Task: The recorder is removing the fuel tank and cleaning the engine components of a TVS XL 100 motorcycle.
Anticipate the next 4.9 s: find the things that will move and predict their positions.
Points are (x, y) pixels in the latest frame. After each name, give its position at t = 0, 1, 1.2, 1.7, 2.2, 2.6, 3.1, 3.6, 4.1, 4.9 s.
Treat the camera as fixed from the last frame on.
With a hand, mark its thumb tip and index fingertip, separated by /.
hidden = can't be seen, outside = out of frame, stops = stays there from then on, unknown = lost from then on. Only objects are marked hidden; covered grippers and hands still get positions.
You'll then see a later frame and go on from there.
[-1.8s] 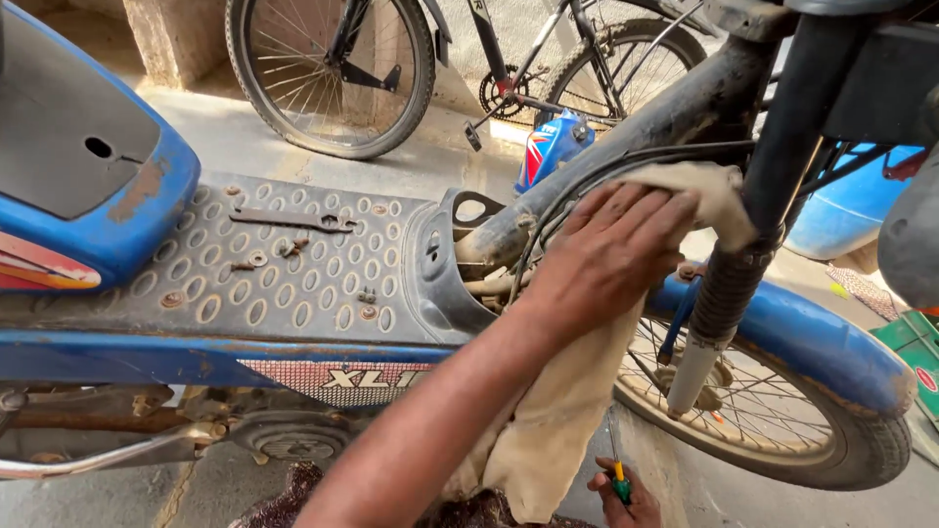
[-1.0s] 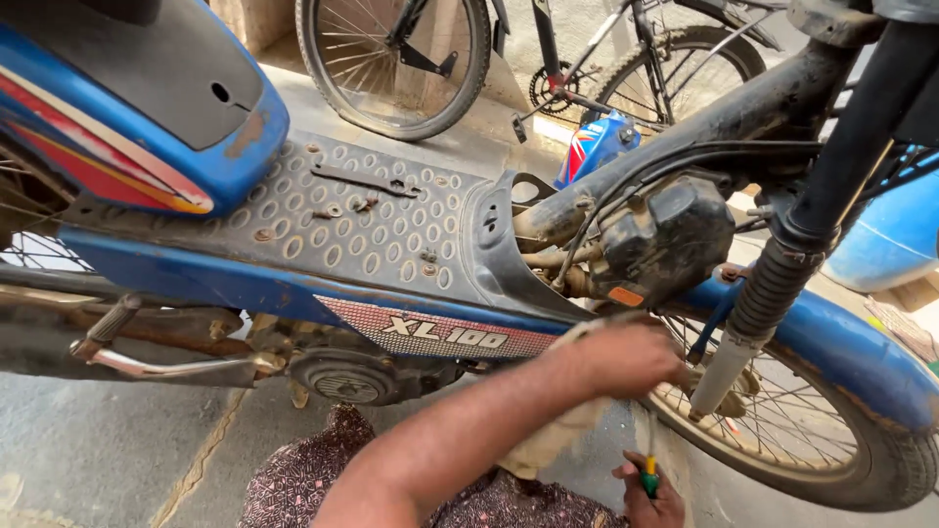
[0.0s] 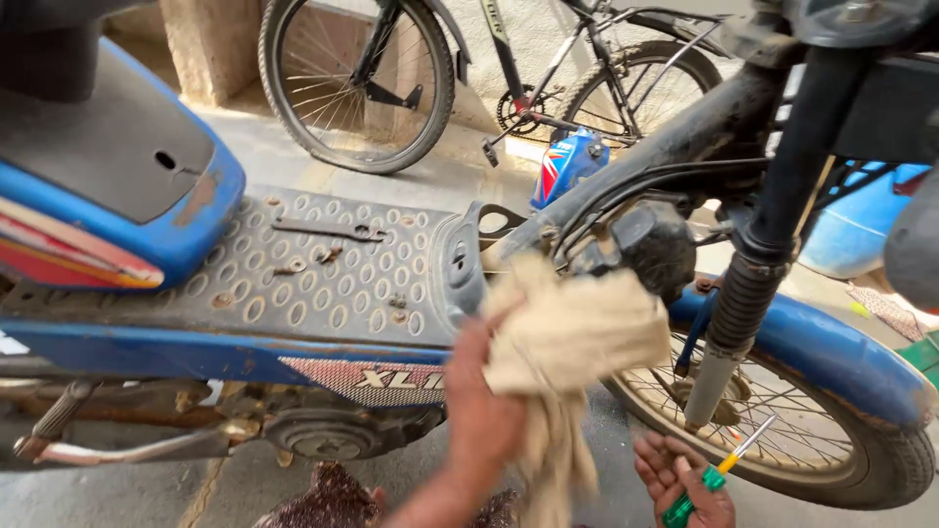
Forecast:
beige cleaning cloth: (565, 352) (565, 150) (547, 146) (531, 55) (457, 51) (450, 174) (470, 168) (457, 161) (448, 168) (470, 172)
green and yellow screwdriver: (719, 472) (661, 489) (656, 481) (629, 440) (635, 450) (640, 440) (639, 451) (630, 451) (628, 448) (624, 461)
left hand: (536, 358)/(515, 306) (552, 183)/(560, 185) (527, 191)/(538, 188) outside outside (439, 239)/(454, 209) (463, 207)/(465, 192) (435, 191)/(441, 181) (436, 195)/(433, 175) (512, 207)/(505, 174)
right hand: (684, 460)/(669, 440) (628, 485)/(620, 478) (624, 477)/(614, 468) (605, 439)/(594, 435) (608, 445)/(598, 437) (613, 437)/(602, 430) (611, 445)/(599, 439) (605, 450)/(596, 442) (602, 448)/(594, 440) (600, 459)/(593, 452)

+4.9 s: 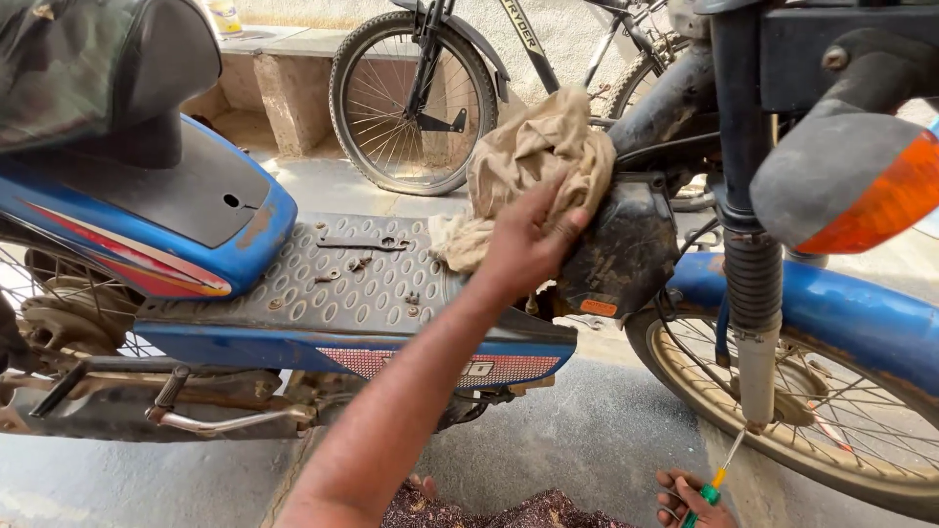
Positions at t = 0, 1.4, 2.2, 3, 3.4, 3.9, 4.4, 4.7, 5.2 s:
beige cleaning cloth: (531, 169) (745, 468) (583, 410) stops
green and yellow screwdriver: (714, 484) (723, 524) (656, 351) (597, 291) (576, 274) (574, 273) (567, 276) (549, 268) (589, 282)
left hand: (573, 203)/(566, 168) (864, 439)/(863, 433) (527, 467)/(525, 459) (597, 293)/(584, 263) (587, 276)/(575, 242) (578, 272)/(566, 241) (565, 267)/(576, 252) (581, 301)/(571, 261) (588, 288)/(604, 269)
right hand: (685, 479)/(676, 470) (730, 499)/(746, 483) (644, 370)/(662, 390) (602, 319)/(616, 297) (580, 300)/(593, 278) (582, 301)/(595, 283) (563, 290)/(578, 285) (533, 303)/(568, 288) (572, 354)/(603, 338)

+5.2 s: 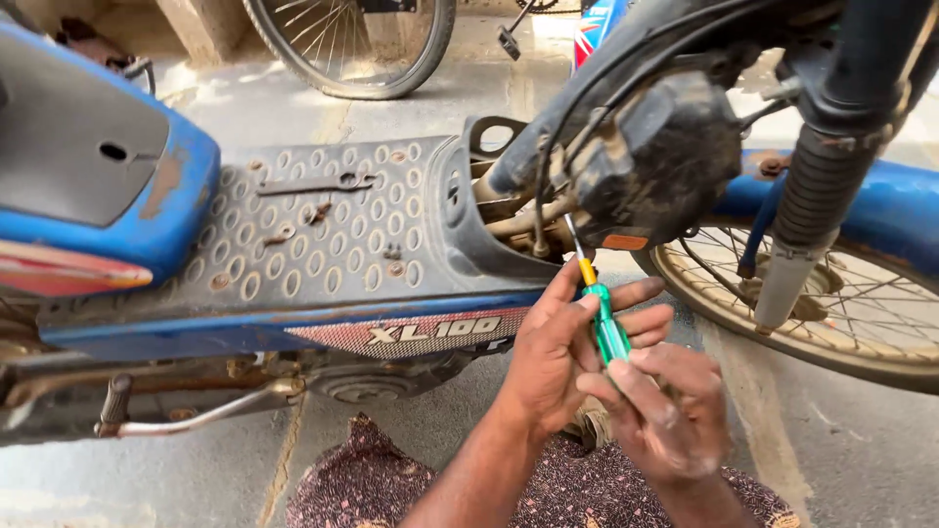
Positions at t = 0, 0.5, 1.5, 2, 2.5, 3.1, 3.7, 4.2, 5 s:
left hand: (592, 295)/(608, 257) (594, 299)/(626, 305) (590, 291)/(621, 273) (605, 293)/(619, 269) (605, 294)/(618, 270) (615, 286)/(623, 262) (595, 272)/(612, 255) (598, 271)/(608, 247) (620, 280)/(591, 242)
right hand: (580, 384)/(620, 367) (590, 401)/(612, 383) (606, 385)/(629, 374) (604, 379)/(618, 368) (605, 383)/(631, 354) (605, 364)/(614, 355) (601, 354)/(620, 333) (607, 350)/(622, 319) (609, 344)/(626, 309)

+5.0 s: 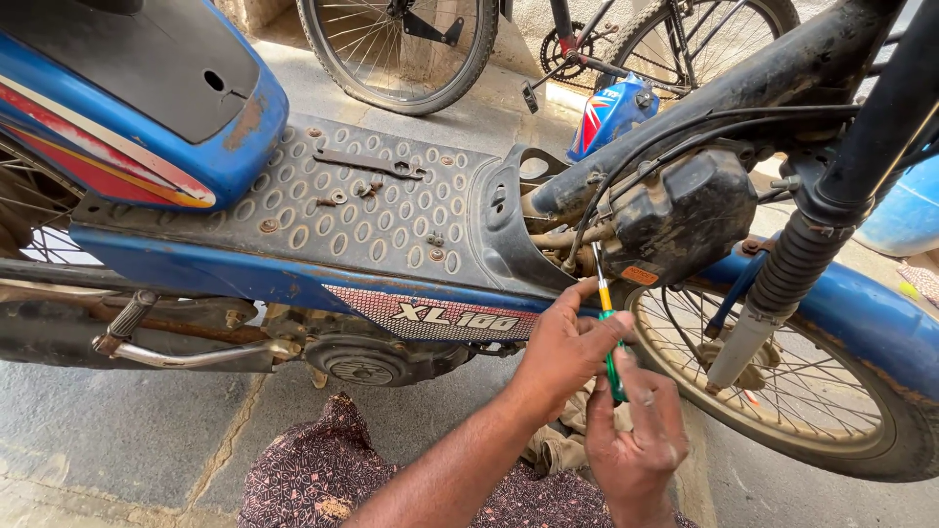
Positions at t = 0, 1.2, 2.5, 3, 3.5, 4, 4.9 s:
green and yellow screwdriver: (607, 311) (603, 319) (595, 320) (583, 357) (594, 359) (729, 307) (728, 257)
small metal screw: hidden hidden (583, 249) (557, 252) (503, 235) (453, 219) (456, 221)
left hand: (627, 323)/(599, 283) (617, 294)/(596, 269) (617, 298)/(584, 266) (560, 261)/(556, 256) (482, 202)/(474, 197) (475, 207)/(472, 207) (472, 193)/(472, 187)
right hand: (606, 379)/(631, 350) (596, 365)/(620, 332) (587, 369)/(612, 337) (589, 417)/(611, 381) (611, 421)/(620, 388) (732, 370)/(759, 342) (730, 300)/(760, 286)

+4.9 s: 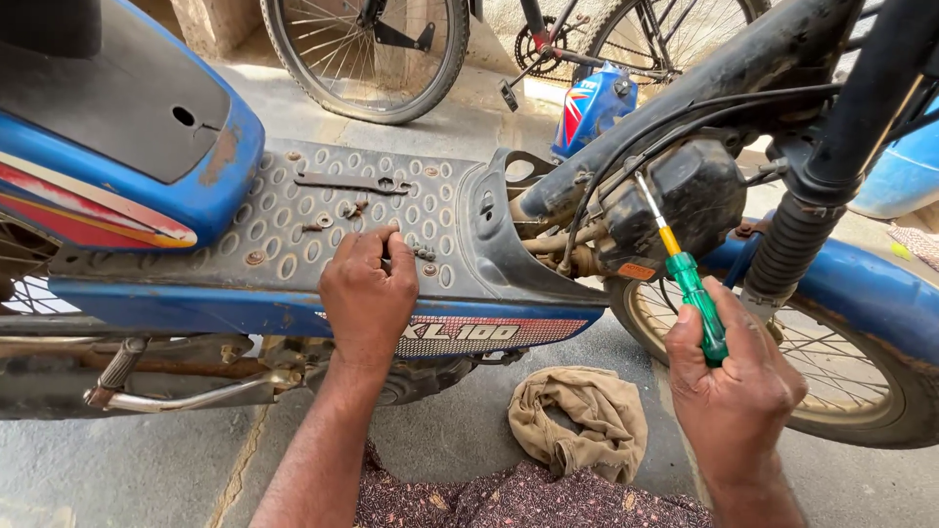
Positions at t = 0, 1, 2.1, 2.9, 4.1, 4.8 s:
green and yellow screwdriver: (678, 260) (734, 277) (767, 290) (784, 273) (800, 272) (641, 283)
small metal screw: (387, 264) hidden (392, 303) stops
left hand: (394, 236)/(393, 229) (473, 226)/(439, 165) (717, 243)/(687, 159) (722, 226)/(681, 159) (738, 247)/(688, 158) (608, 293)/(652, 264)
right hand: (689, 307)/(716, 286) (762, 287)/(730, 255) (768, 306)/(769, 262) (816, 280)/(782, 253) (794, 281)/(820, 272) (616, 420)/(650, 349)

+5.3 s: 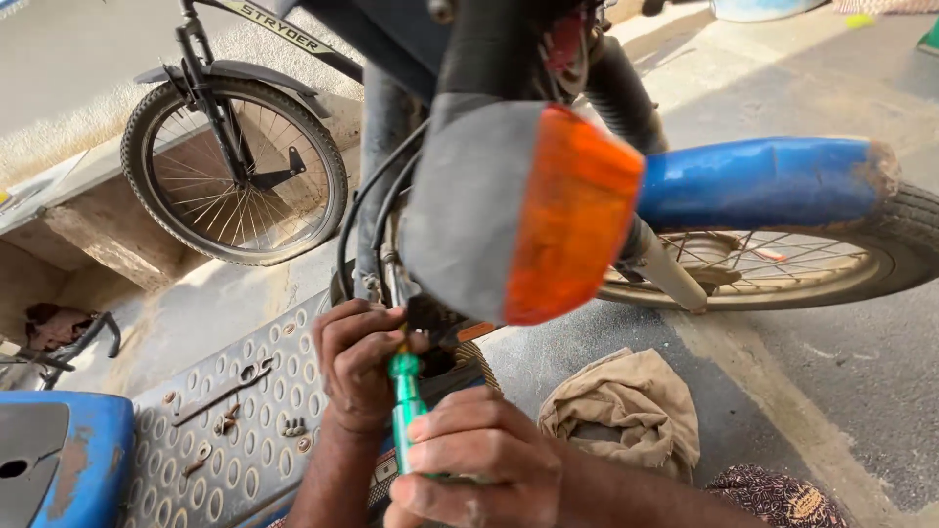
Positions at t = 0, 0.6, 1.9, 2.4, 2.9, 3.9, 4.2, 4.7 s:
green and yellow screwdriver: (403, 364) (419, 316) (456, 322) (469, 343) (461, 365) (460, 391) (477, 382) (474, 385)
left hand: (425, 323)/(388, 335) (389, 287)/(387, 265) (435, 270)/(418, 259) (450, 283)/(449, 250) (447, 296)/(448, 258) (434, 262)/(445, 220) (437, 263)/(453, 221) (435, 254)/(448, 212)
right hand: (392, 519)/(402, 488) (427, 427)/(419, 405) (475, 477)/(485, 452) (484, 461)/(490, 471) (480, 472)/(474, 495) (476, 479)/outside (484, 485)/(479, 515) (493, 471)/(501, 519)

